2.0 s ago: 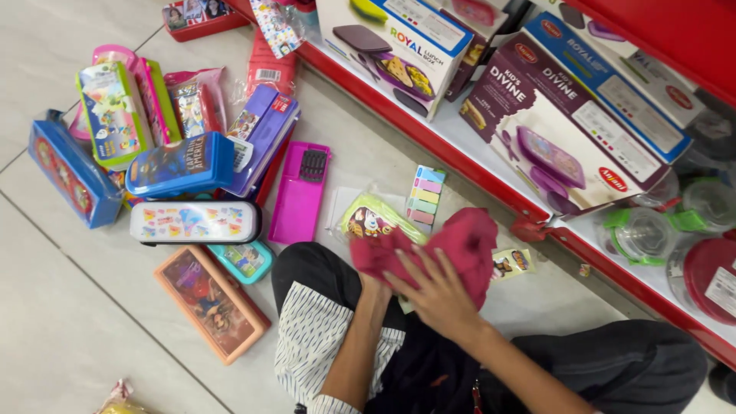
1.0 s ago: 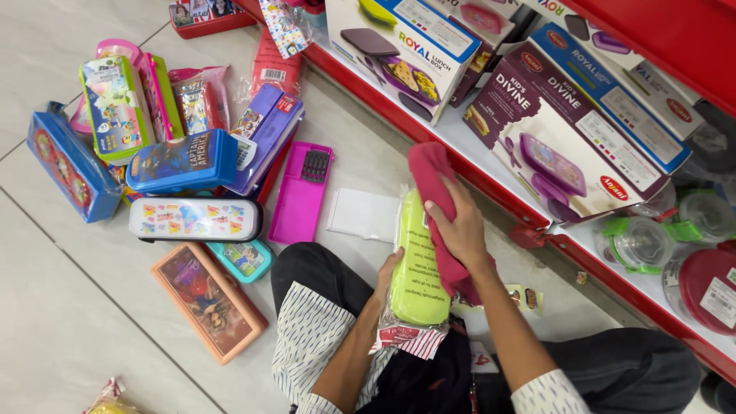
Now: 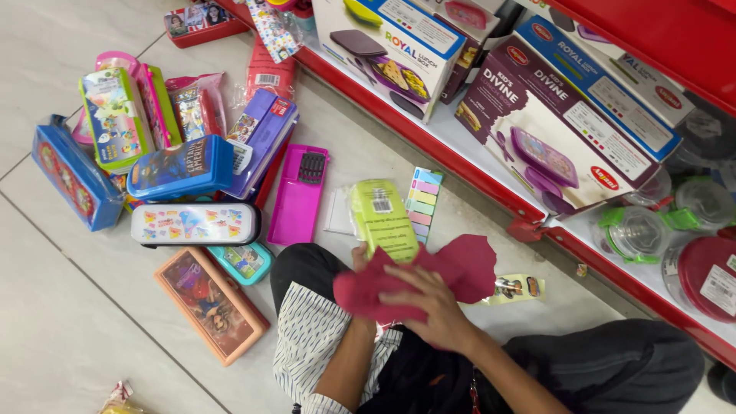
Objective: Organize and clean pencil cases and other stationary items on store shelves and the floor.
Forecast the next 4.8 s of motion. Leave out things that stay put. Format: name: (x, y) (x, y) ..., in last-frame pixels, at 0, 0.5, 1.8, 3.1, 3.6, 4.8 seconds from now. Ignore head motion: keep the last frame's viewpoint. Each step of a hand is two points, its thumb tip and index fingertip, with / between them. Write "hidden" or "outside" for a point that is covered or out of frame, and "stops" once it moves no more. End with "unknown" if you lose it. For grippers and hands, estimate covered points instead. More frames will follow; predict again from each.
dark red cloth: (416, 278) (487, 287) stops
lime green pencil case in plastic wrap: (386, 236) (414, 252) outside hidden hidden hidden
blue Captain America pencil case: (181, 168) (181, 168) (181, 168) (181, 168) (181, 168) (200, 170)
white patterned zip pencil case: (194, 223) (194, 223) (194, 223) (194, 223) (194, 223) (227, 227)
left hand: (379, 249)/(399, 238) (409, 259)/(402, 219) unknown
right hand: (398, 318)/(384, 287) (471, 298)/(488, 259) unknown

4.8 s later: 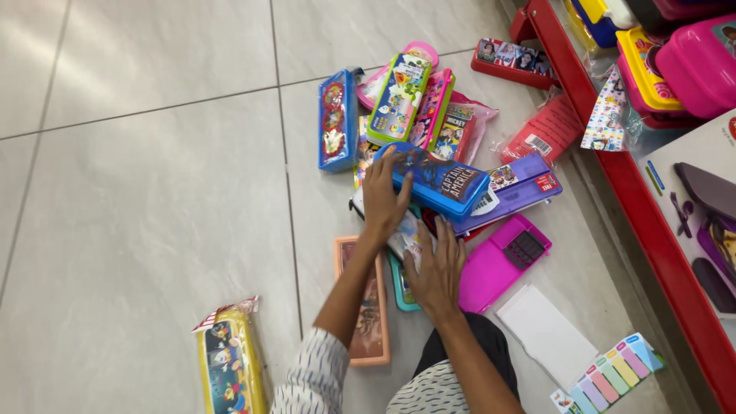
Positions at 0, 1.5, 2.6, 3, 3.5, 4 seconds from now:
coral red pencil case in plastic wrap: (545, 131) (545, 131) (533, 126) (504, 108) outside outside
blue Captain America pencil case: (432, 179) (374, 208) (363, 216) stops
white patterned zip pencil case: (397, 230) (339, 255) stops
small white calculator: (484, 201) (484, 201) (484, 201) (477, 216) (493, 301) (493, 301)
Mickey stationery set in pink wrap: (458, 132) (444, 143) (429, 159) stops
left hand: (409, 173)/(401, 155) (443, 191)/(399, 166) (489, 151)/(482, 148) (476, 120)/(470, 125) outside/(590, 405) (566, 397)/(528, 343)
right hand: (408, 251)/(423, 222) (434, 242)/(454, 219) (452, 217)/(489, 204) (455, 229)/(502, 217) outside outside

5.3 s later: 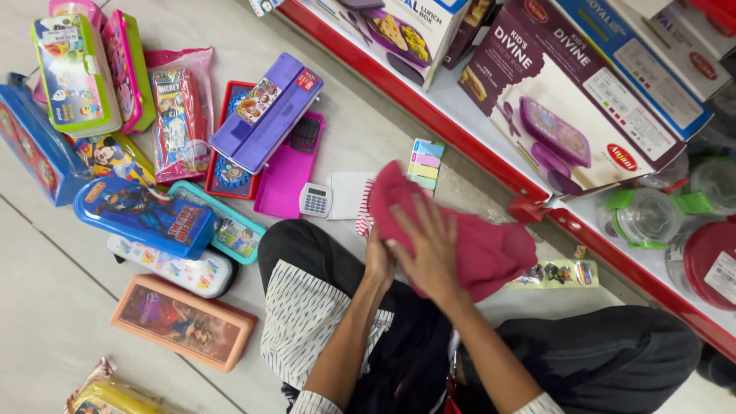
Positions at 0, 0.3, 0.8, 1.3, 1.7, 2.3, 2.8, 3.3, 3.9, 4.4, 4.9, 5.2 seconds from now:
dark red cloth: (454, 239) (466, 232) (449, 239) (502, 252) (455, 233) (496, 250) (458, 244) (431, 268) (424, 214) (418, 168) (440, 215) (424, 191)
coral red pencil case in plastic wrap: (408, 224) (420, 224) (402, 219) (426, 226) (412, 222) (424, 229) (394, 211) (395, 222) (410, 229) (415, 239) (399, 217) (393, 221)
left hand: (374, 221)/(391, 212) (371, 225)/(385, 216) (361, 224)/(382, 212) (349, 222)/(363, 209) (399, 239)/(393, 219) (385, 226)/(379, 213) (346, 226)/(369, 208) (364, 222)/(390, 211) (382, 233)/(414, 226) (388, 235)/(421, 229) (361, 228)/(393, 218) (357, 227)/(396, 217)
right hand: (393, 241)/(405, 202) (426, 225)/(433, 201) (373, 241)/(366, 215) (486, 228)/(502, 212) (403, 234)/(404, 205) (472, 240)/(485, 220) (425, 274)/(410, 257) (383, 293)/(389, 271) (380, 216)/(386, 194) (420, 176)/(427, 150) (444, 229)/(450, 208) (433, 207)/(439, 184)

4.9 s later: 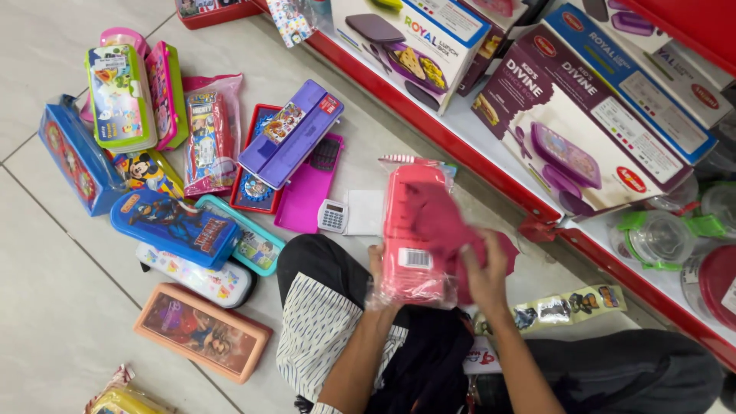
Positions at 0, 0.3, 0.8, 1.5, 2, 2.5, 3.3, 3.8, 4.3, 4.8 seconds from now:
dark red cloth: (454, 236) (441, 213) (420, 280) (466, 269) (477, 268) (456, 230) (472, 253) stops
coral red pencil case in plastic wrap: (416, 236) (411, 238) (406, 233) (393, 237) (392, 231) (425, 262) (536, 277) outside hidden hidden
left hand: (378, 246)/(409, 237) (376, 245)/(412, 236) (375, 249)/(407, 236) (379, 254)/(409, 246) (383, 255)/(413, 246) (396, 259)/(427, 251) (532, 322)/(492, 241) outside unknown
right hand: (460, 248)/(466, 228) (450, 227)/(455, 205) (397, 307)/(403, 281) (476, 252)/(488, 238) (487, 261)/(499, 243) (454, 224)/(463, 197) (508, 355)/(527, 305) outside unknown

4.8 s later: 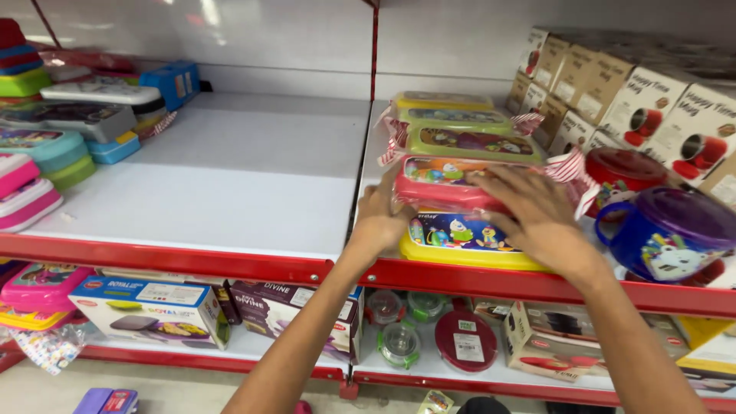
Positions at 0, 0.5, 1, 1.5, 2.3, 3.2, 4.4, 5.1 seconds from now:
dark red cloth: (301, 408) (301, 408) (301, 408) (301, 408) (301, 408) (301, 408) outside outside
coral red pencil case in plastic wrap: (471, 184) (471, 184) (441, 188) hidden hidden hidden hidden hidden
left hand: (413, 208)/(396, 160) (441, 224)/(437, 176) (398, 319)/(390, 256) outside outside outside outside outside
right hand: (486, 221)/(477, 175) (489, 223)/(492, 172) (399, 304)/(403, 264) outside outside outside outside outside

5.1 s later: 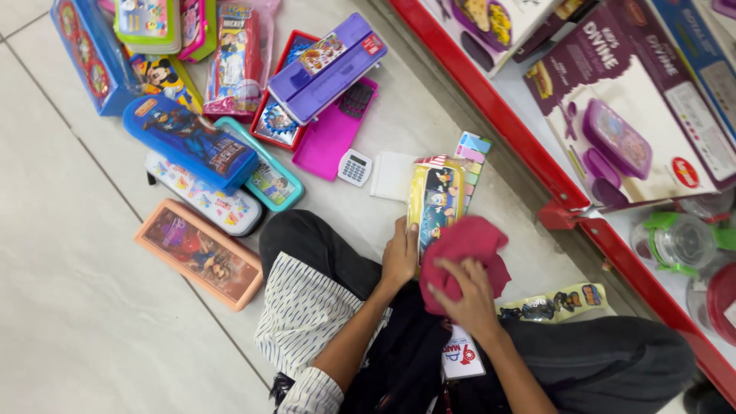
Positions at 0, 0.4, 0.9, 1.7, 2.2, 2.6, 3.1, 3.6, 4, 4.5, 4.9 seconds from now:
dark red cloth: (462, 262) (475, 223) (480, 238) (464, 225) (451, 217) (448, 227) (498, 231) (490, 221) (513, 221) (451, 230) (488, 213)
yellow pencil case in plastic wrap: (438, 209) (433, 209) (434, 223) (460, 228) (471, 220) (468, 211) (459, 203) (478, 217) (470, 224) (474, 223) (468, 230)
left hand: (413, 226)/(411, 217) (411, 209)/(396, 192) (395, 194)/(391, 186) (398, 200)/(410, 202) (394, 199)/(411, 192) (377, 199)/(393, 192) (397, 198)/(399, 188) (438, 250)/(439, 223) (402, 241)/(422, 219) (412, 252)/(408, 202) (415, 259)/(415, 200)
right hand: (432, 288)/(438, 260) (431, 230)/(445, 206) (453, 247)/(466, 235) (413, 213)/(430, 189) (407, 197)/(412, 171) (451, 262)/(447, 239) (490, 226)/(514, 203) (475, 217)/(490, 199) (526, 218)/(543, 208) (411, 260)/(415, 226) (479, 228)/(483, 204)

